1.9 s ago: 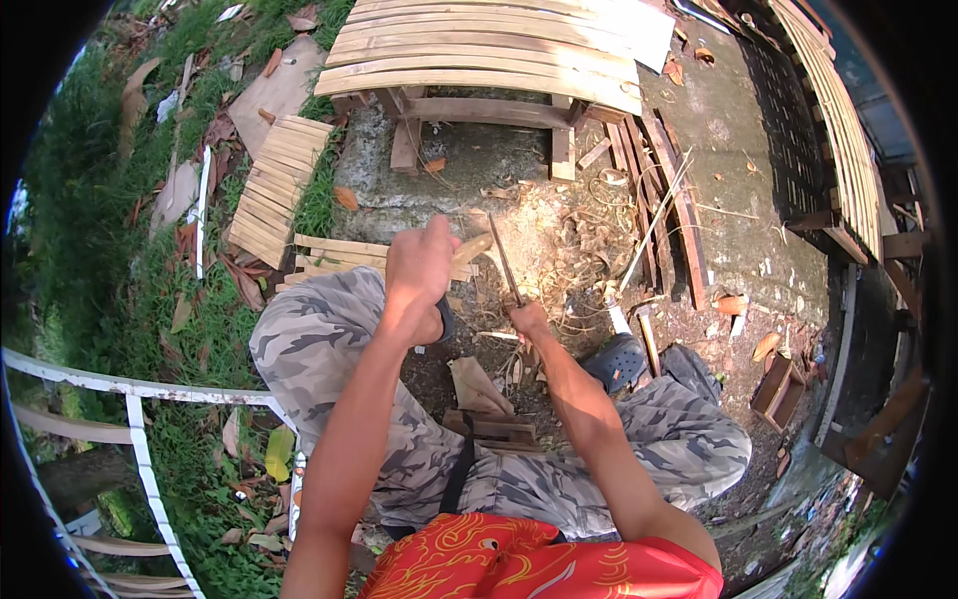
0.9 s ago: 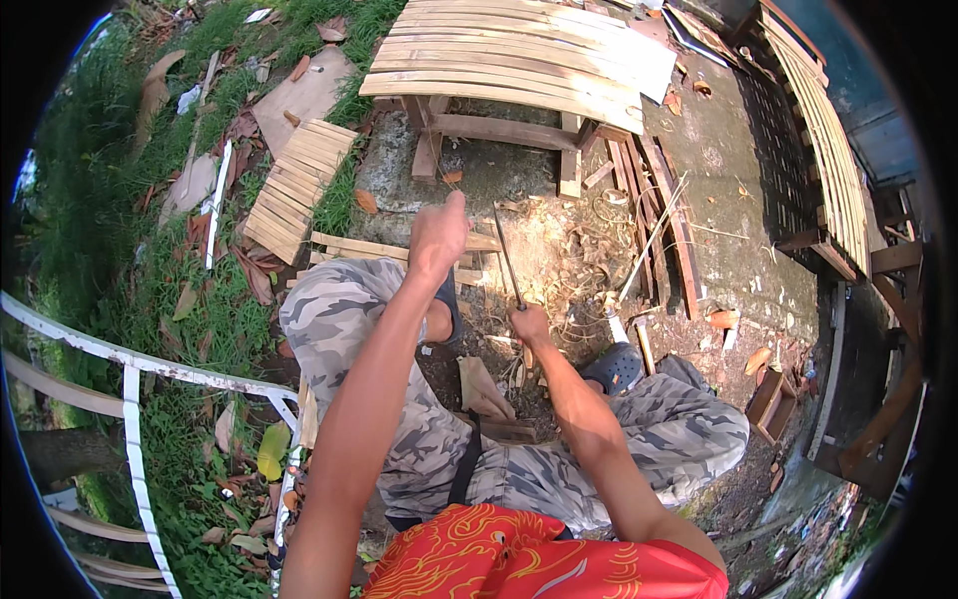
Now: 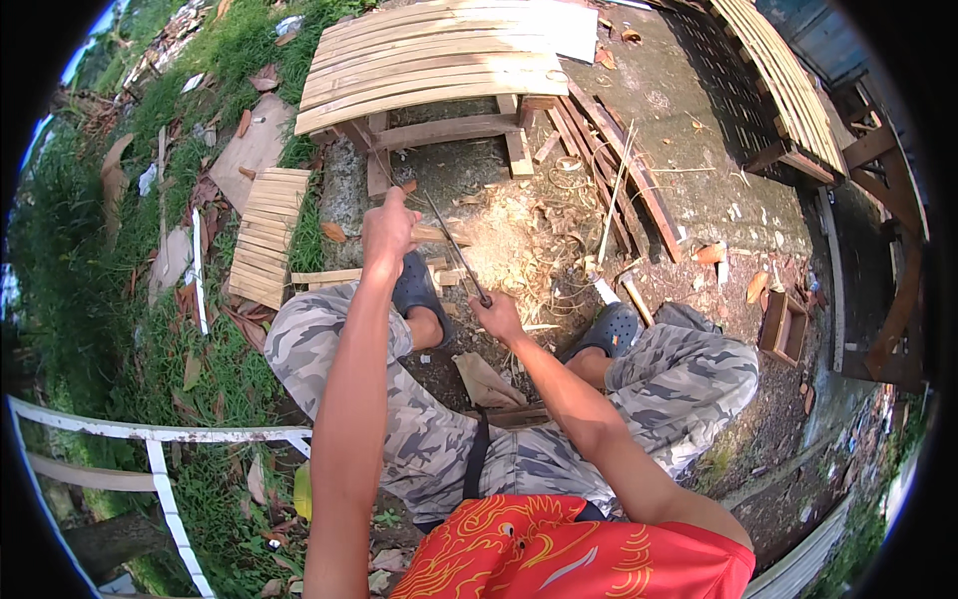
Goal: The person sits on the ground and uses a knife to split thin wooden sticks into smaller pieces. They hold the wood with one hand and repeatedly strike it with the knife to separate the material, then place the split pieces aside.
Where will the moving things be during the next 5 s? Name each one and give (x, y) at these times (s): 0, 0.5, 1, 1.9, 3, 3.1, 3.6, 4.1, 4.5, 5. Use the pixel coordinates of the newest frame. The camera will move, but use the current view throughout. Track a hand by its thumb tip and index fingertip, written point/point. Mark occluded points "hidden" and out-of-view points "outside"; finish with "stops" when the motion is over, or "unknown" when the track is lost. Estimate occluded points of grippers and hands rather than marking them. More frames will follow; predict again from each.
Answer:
long knife with wooden handle: (463, 261) (465, 268) (474, 275) (508, 273) (507, 275) (493, 289) (469, 321) (475, 326) (478, 330) (486, 342)
tan bamboo slat: (424, 235) (402, 264) (395, 268) (448, 315) (383, 281) stops
pale bamboo slat: hidden hidden hidden (367, 357) (367, 357) (367, 357) (367, 357) (372, 374) (379, 368) (322, 366)
left hand: (398, 193)/(415, 218) (357, 246)/(365, 267) (346, 260)/(354, 279) (432, 359)/(442, 355) (429, 345)/(426, 356) (424, 352)/(419, 361) (380, 378)/(374, 382) (387, 354)/(370, 353) (384, 357)/(370, 352) (321, 351)/(317, 348)
right hand: (477, 304)/(485, 310) (464, 300)/(470, 303) (491, 310)/(496, 311) (512, 308)/(524, 319) (511, 310)/(526, 317) (507, 311)/(521, 311) (481, 336)/(493, 328) (493, 343)/(510, 332) (492, 351)/(509, 345) (504, 365)/(519, 365)

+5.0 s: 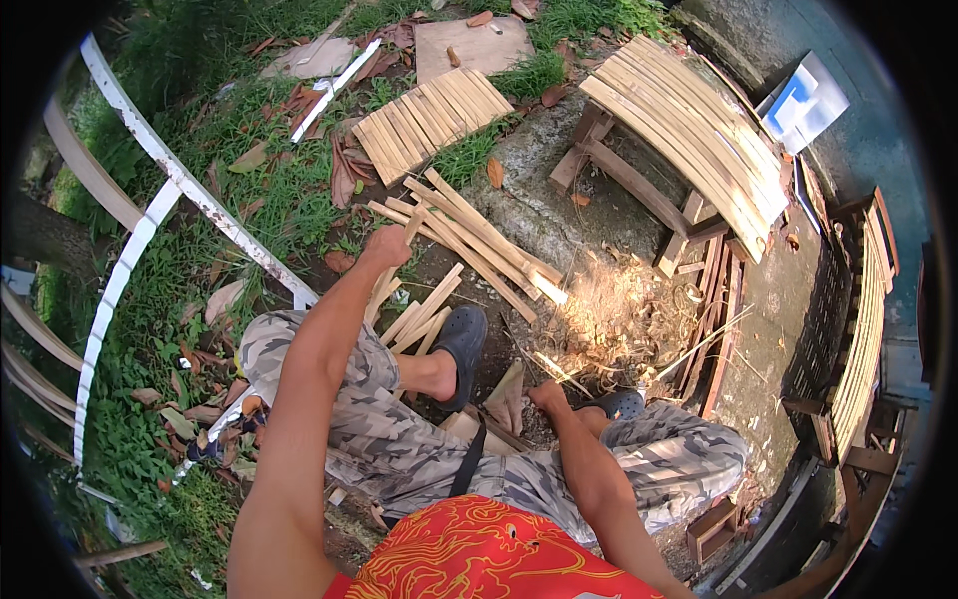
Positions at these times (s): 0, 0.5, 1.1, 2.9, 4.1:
long knife with wooden handle: (527, 362) (513, 348) (525, 352) (592, 335) (614, 272)
pale bamboo slat: (392, 265) (415, 220) (534, 263) (622, 298) (611, 275)
left hand: (401, 252)/(398, 246) (432, 183)/(413, 174) (550, 257)/(545, 249) (628, 233)/(628, 268) (613, 219)/(595, 203)
right hand: (526, 391)/(535, 400) (523, 382)/(526, 388) (532, 385)/(535, 383) (570, 365)/(567, 377) (601, 316)/(602, 332)

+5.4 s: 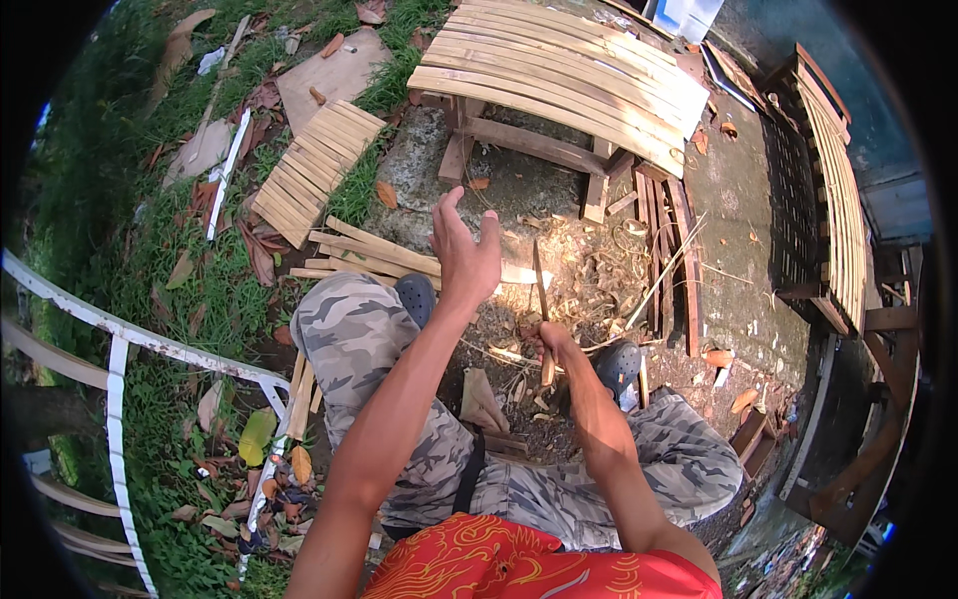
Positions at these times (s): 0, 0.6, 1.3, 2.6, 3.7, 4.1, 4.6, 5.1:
long knife with wooden handle: (542, 292) (533, 292) (566, 240) (532, 286) (476, 275) (503, 294) (536, 288) (541, 287)
pale bamboo slat: (509, 274) (512, 282) (527, 282) (502, 273) (495, 276) (497, 273) (509, 276) (516, 278)
left hand: (492, 217)/(459, 194) (484, 230)/(455, 203) (497, 211)/(518, 250) (490, 233)/(495, 256) (420, 230)/(425, 249) (429, 227)/(433, 247) (461, 225)/(463, 249) (469, 231)/(471, 254)
right hand: (534, 332)/(531, 341) (523, 331)/(531, 342) (553, 289)/(561, 294) (531, 326)/(536, 341) (516, 327)/(520, 326) (533, 338)/(535, 336) (544, 329)/(552, 336) (542, 331)/(543, 340)

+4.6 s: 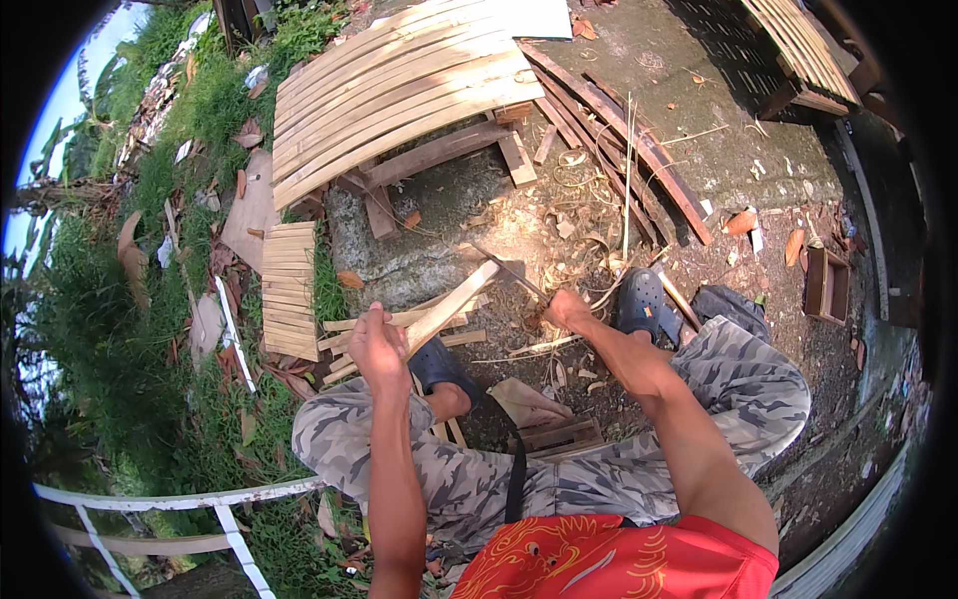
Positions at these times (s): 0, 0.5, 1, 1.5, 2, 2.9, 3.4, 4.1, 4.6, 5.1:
long knife with wooden handle: (516, 277) (521, 273) (525, 279) (494, 296) (447, 306) (468, 306) (505, 291) (514, 280) (455, 300) (446, 302)
left hand: (372, 300)/(387, 318) (381, 301)/(395, 317) (381, 306)/(393, 323) (358, 320)/(370, 333) (364, 327)/(376, 342) (376, 323)/(386, 339) (381, 323)/(391, 340) (389, 315)/(397, 341) (387, 321)/(393, 346) (402, 323)/(409, 345)
right hand: (545, 309)/(559, 310) (546, 312)/(554, 317) (552, 320)/(564, 323) (511, 327)/(519, 319) (494, 344)/(499, 339) (513, 333)/(520, 328) (531, 326)/(541, 327) (531, 319)/(542, 317) (515, 323)/(521, 317) (497, 339)/(502, 335)

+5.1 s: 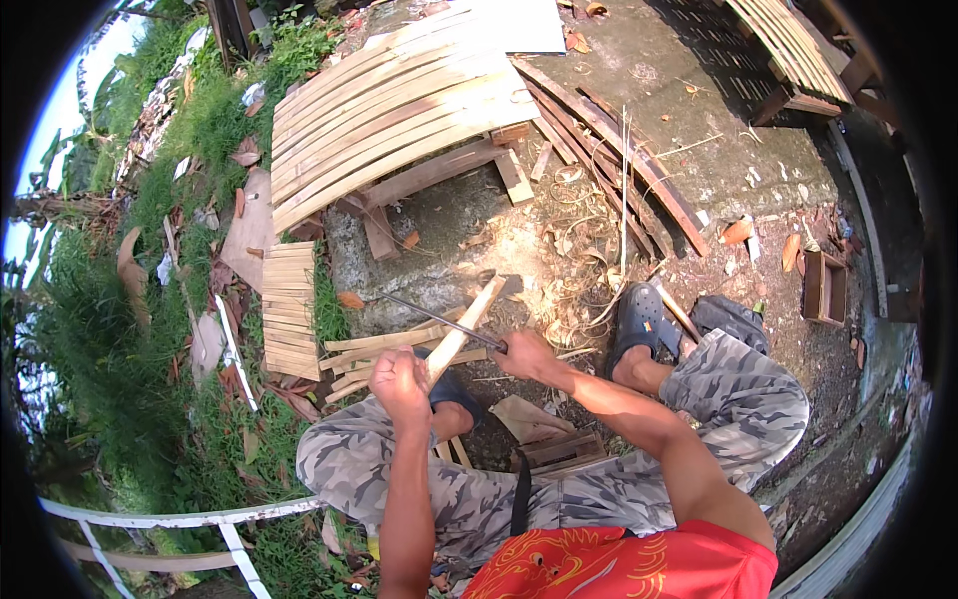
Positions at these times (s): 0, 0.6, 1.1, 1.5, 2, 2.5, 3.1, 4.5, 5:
long knife with wooden handle: (446, 322) (498, 329) (477, 328) (459, 342) (457, 342) (509, 298) (434, 335) (522, 292) (529, 291)
left hand: (404, 346)/(411, 368) (433, 362)/(437, 386) (402, 359)/(412, 381) (402, 360)/(412, 381) (390, 349)/(399, 351) (372, 351)/(342, 340) (345, 366)/(319, 371) (329, 360)/(313, 361) (345, 351)/(329, 350)
right hand: (498, 358)/(503, 353) (513, 360)/(518, 358) (520, 363)/(525, 359) (514, 366)/(522, 360) (517, 358)/(525, 355) (534, 330)/(549, 337) (505, 347)/(508, 340) (540, 336)/(555, 336) (558, 331)/(566, 335)

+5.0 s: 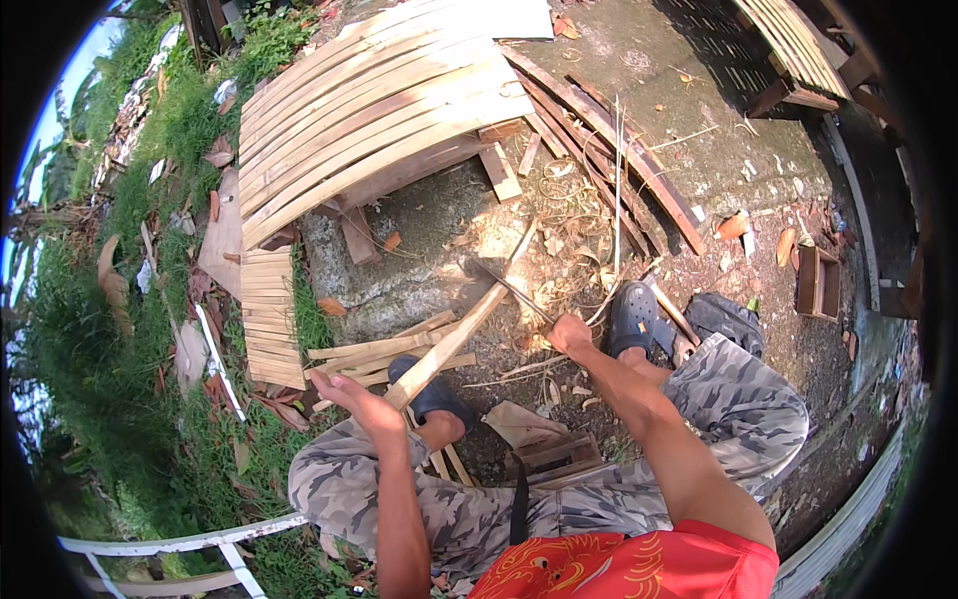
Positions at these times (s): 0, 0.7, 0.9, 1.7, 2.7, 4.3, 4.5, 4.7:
long knife with wooden handle: (518, 292) (520, 294) (518, 287) (503, 257) (543, 305) (565, 337) (568, 323) (568, 323)
pale bamboo slat: (445, 347) (441, 307) (442, 293) (466, 306) (455, 339) (470, 366) (478, 355) (480, 350)
left hand: (328, 379)/(311, 372) (370, 260)/(351, 258) (370, 225)/(346, 234) (398, 224)/(358, 232) (390, 288)/(360, 283) (438, 419)/(445, 414) (444, 398)/(451, 385) (440, 366)/(440, 353)
right hand: (549, 333)/(557, 336) (535, 338)/(547, 333) (530, 334)/(540, 329) (529, 316)/(541, 322) (563, 361)/(572, 359) (565, 374)/(573, 371) (570, 359)/(577, 358) (565, 355)/(573, 352)

